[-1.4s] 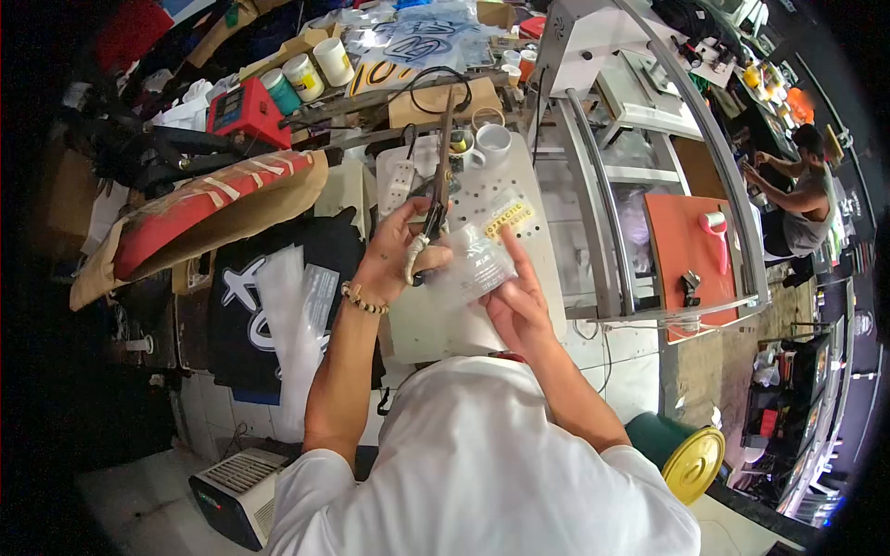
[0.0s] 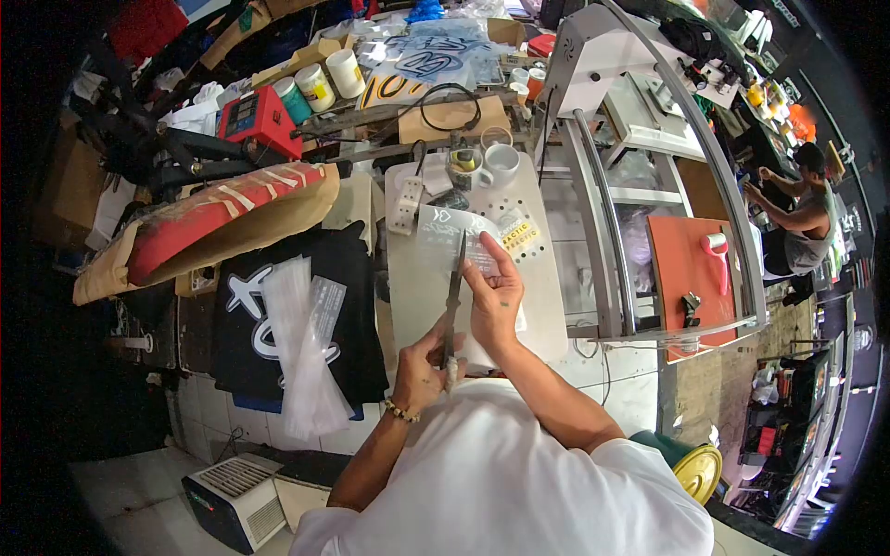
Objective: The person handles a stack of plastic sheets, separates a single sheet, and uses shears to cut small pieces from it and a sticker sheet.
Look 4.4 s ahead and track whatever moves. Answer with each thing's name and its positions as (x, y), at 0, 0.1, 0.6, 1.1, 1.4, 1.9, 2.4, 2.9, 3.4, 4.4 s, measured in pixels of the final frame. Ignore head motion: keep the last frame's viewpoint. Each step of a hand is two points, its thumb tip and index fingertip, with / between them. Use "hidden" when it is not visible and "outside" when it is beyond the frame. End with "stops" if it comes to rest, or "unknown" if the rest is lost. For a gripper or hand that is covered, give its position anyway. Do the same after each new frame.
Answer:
large metal shears: (452, 309) (453, 308) (447, 299) (448, 302) (447, 315) (442, 334) (458, 320) (471, 332) stops
translucent printed plastic strip: (460, 239) (461, 240) (459, 250) (479, 264) (483, 287) (485, 309) (547, 308) (550, 307) (559, 305) (544, 312)
small clear plastic cutting: hidden hidden hidden hidden hidden hidden (433, 313) (433, 313) (420, 345) (420, 261)
left hand: (464, 362)/(447, 313) (464, 362)/(448, 311) (457, 356)/(441, 309) (463, 352)/(449, 314) (460, 362)/(451, 329) (457, 367)/(448, 350) (460, 354)/(452, 341) (454, 316)/(439, 296) (425, 355)/(414, 354) (431, 266)/(411, 251)
right hand: (466, 259)/(481, 231) (466, 262)/(482, 234) (455, 271)/(471, 242) (458, 279)/(472, 253) (458, 297)/(469, 273) (464, 314)/(473, 293) (536, 323)/(556, 293) (544, 326)/(559, 288) (563, 316)/(570, 285) (555, 322)/(567, 295)

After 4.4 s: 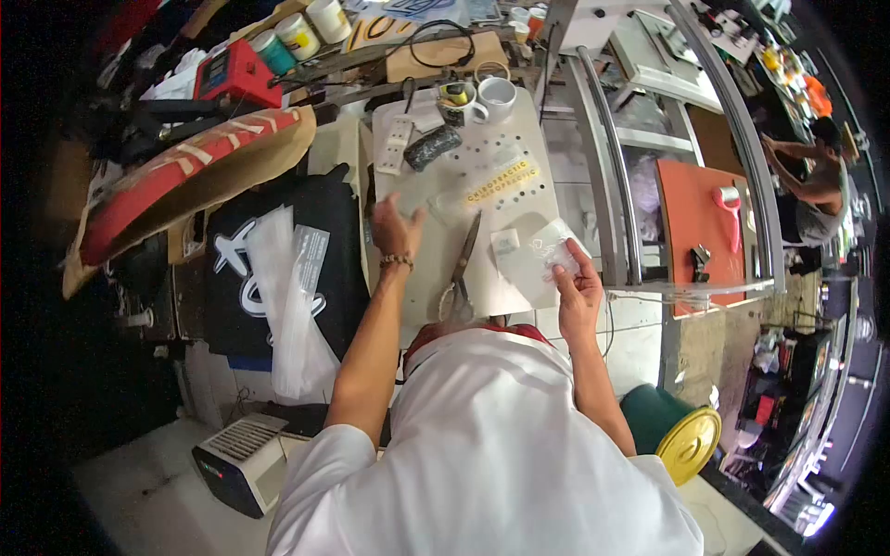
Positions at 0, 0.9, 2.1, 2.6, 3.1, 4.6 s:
large metal shears: (460, 271) (460, 271) (460, 271) (460, 271) (460, 271) (351, 262)
translucent printed plastic strip: (542, 256) (527, 259) (501, 228) (504, 215) (469, 221) (441, 242)
left hand: (421, 207)/(399, 192) (462, 265)/(462, 261) (408, 225)/(407, 222) (408, 214)/(408, 211) (437, 207)/(438, 206) (399, 291)/(372, 254)
right hand: (554, 267)/(568, 238) (588, 268)/(609, 251) (587, 240)/(595, 203) (602, 234)/(605, 195) (493, 233)/(478, 177) (459, 251)/(421, 225)

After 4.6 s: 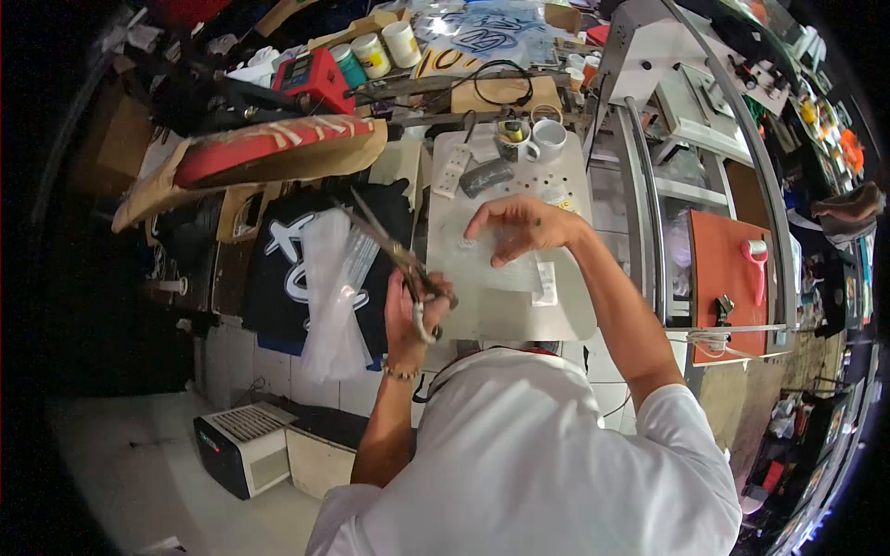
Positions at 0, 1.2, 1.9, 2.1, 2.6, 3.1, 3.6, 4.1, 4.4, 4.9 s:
large metal shears: (403, 260) (393, 225) (444, 316) (466, 306) (474, 278) (473, 273) (473, 269) (494, 280) (500, 293) (498, 308)
translucent printed plastic strip: (487, 253) (470, 246) (477, 213) (479, 210) (482, 210) (482, 207) (484, 213) (525, 244) (538, 267) (556, 276)
left hand: (444, 290)/(423, 257) (435, 260)/(405, 225) (464, 353)/(446, 316) (484, 354)/(466, 305) (486, 328)/(472, 281) (484, 323)/(473, 284) (485, 321)/(474, 284) (502, 327)/(493, 288) (509, 331)/(507, 312) (503, 341)/(502, 332)
right hand: (502, 263)/(472, 236) (490, 271)/(485, 235) (486, 234)/(500, 205) (484, 229)/(499, 203) (485, 228)/(500, 203) (484, 226)/(500, 202) (485, 235)/(499, 209) (506, 261)/(518, 237) (510, 277)/(521, 256) (544, 276)/(552, 260)

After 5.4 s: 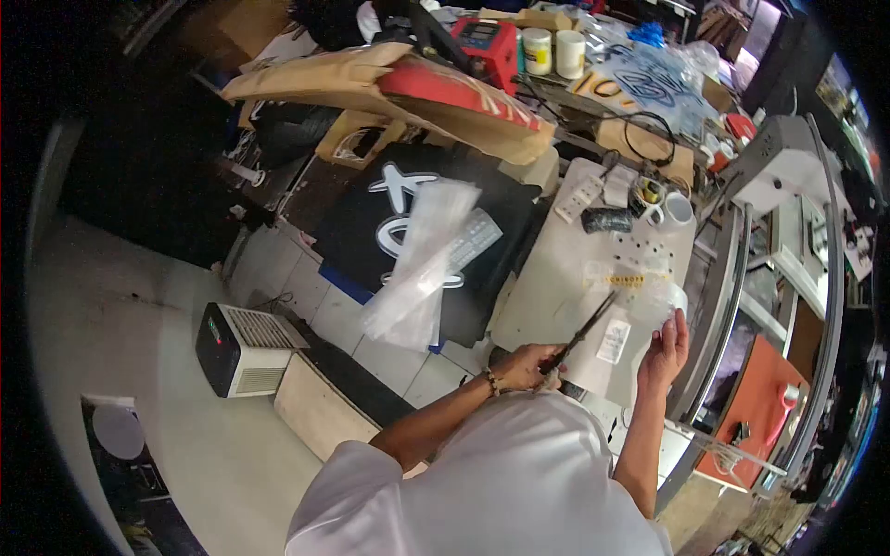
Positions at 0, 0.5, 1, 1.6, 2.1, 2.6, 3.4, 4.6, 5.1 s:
large metal shears: (576, 341) (577, 339) (577, 332) (601, 324) (601, 322) (602, 323) (593, 326) (596, 337) (603, 335)
translucent printed plastic strip: (659, 302) (637, 268) (646, 273) (654, 288) (653, 288) (645, 283) (640, 316) (654, 295) (650, 295)
left hand: (559, 382)/(570, 346) (553, 387)/(566, 345) (550, 376)/(565, 329) (579, 373)/(593, 326) (578, 374)/(593, 332) (582, 373)/(594, 333) (581, 370)/(587, 343) (572, 385)/(588, 340) (578, 377)/(597, 341)
right hand: (670, 320)/(678, 306) (655, 290)/(669, 273) (647, 290)/(665, 275) (636, 294)/(666, 286) (635, 294)/(665, 285) (637, 295)/(663, 286) (610, 314)/(630, 302) (646, 300)/(659, 289) (639, 303)/(652, 292)

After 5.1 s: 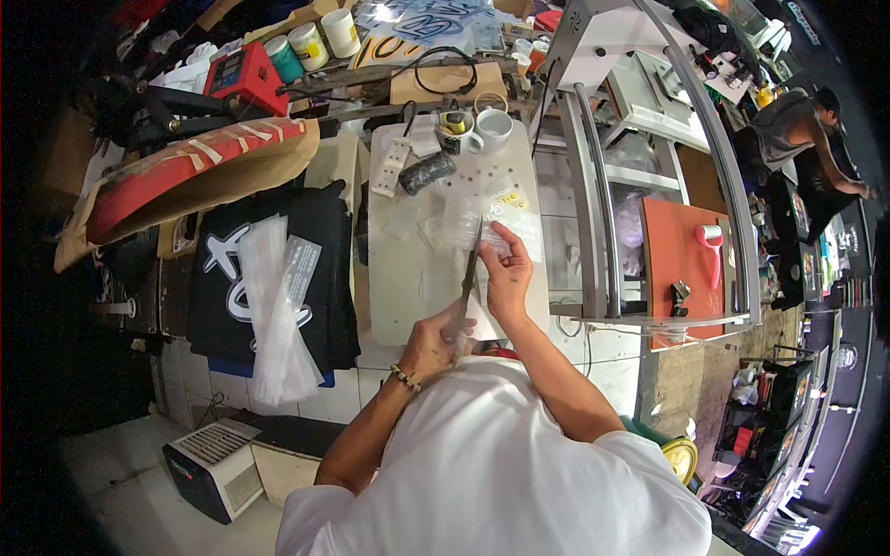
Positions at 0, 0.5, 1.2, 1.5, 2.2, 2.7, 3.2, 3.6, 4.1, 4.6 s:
large metal shears: (467, 288) (464, 286) (458, 280) (448, 288) (441, 298) (468, 293) (469, 289) (468, 289) (466, 288) (460, 293)
translucent printed plastic strip: (489, 227) (487, 224) (499, 240) (483, 254) (486, 244) (484, 228) (482, 234) (481, 234) (483, 241) (483, 258)
left hand: (466, 340)/(464, 296) (468, 336)/(461, 297) (466, 331)/(459, 297) (461, 328)/(459, 311) (455, 348)/(450, 317) (466, 347)/(462, 299) (472, 341)/(467, 295) (471, 342)/(466, 303) (470, 344)/(464, 305) (468, 342)/(462, 311)
right hand: (481, 240)/(492, 222) (480, 240)/(491, 221) (468, 253)/(477, 234) (455, 271)/(463, 252) (502, 254)/(506, 235) (490, 243)/(499, 225) (489, 245)/(496, 228) (484, 249)/(493, 231) (480, 257)/(487, 239) (472, 277)/(475, 260)

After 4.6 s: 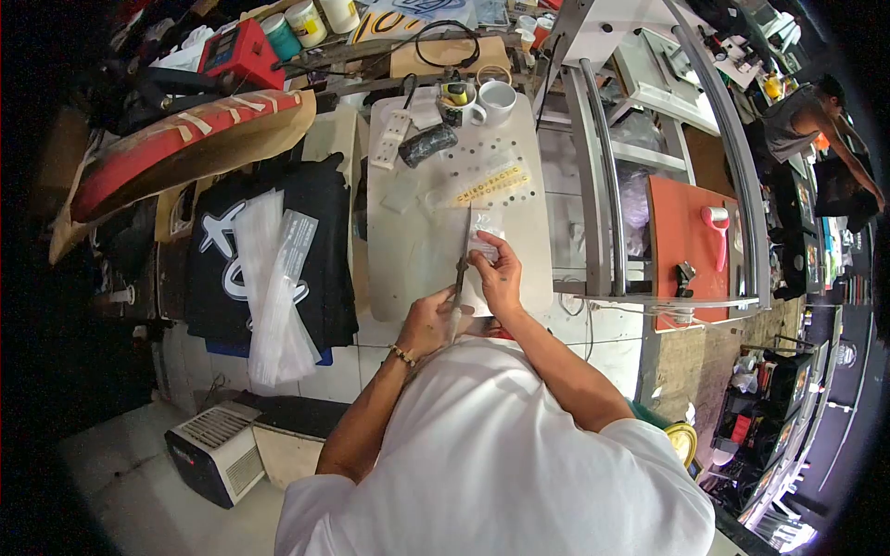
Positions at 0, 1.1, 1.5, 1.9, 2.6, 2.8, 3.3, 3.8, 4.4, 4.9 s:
large metal shears: (462, 267) (386, 230) stops
translucent printed plastic strip: (485, 231) (502, 268) (503, 274) (519, 271) (527, 263) (533, 265) (505, 263) (468, 268) (494, 257) (481, 270)
bunch of small translucent labels: hidden (436, 255) (436, 255) (436, 255) (440, 256) (436, 257) (444, 267) (452, 279) (460, 276) (475, 274)
left hand: (469, 317)/(464, 286) (391, 255)/(383, 247) (404, 262)/(383, 247) (413, 257)/(393, 244) (450, 264)/(431, 250) (451, 264)/(437, 250) (445, 262)/(435, 251) (449, 269)/(453, 261) (455, 264)/(458, 261) (477, 272)/(468, 258)
right hand: (474, 251)/(478, 233) (500, 283)/(512, 263) (511, 277)/(508, 274) (524, 277)/(523, 270) (521, 266)/(512, 267) (524, 266)/(509, 268) (500, 261)/(492, 264) (462, 275)/(467, 269) (484, 245)/(488, 256) (506, 249)/(478, 261)

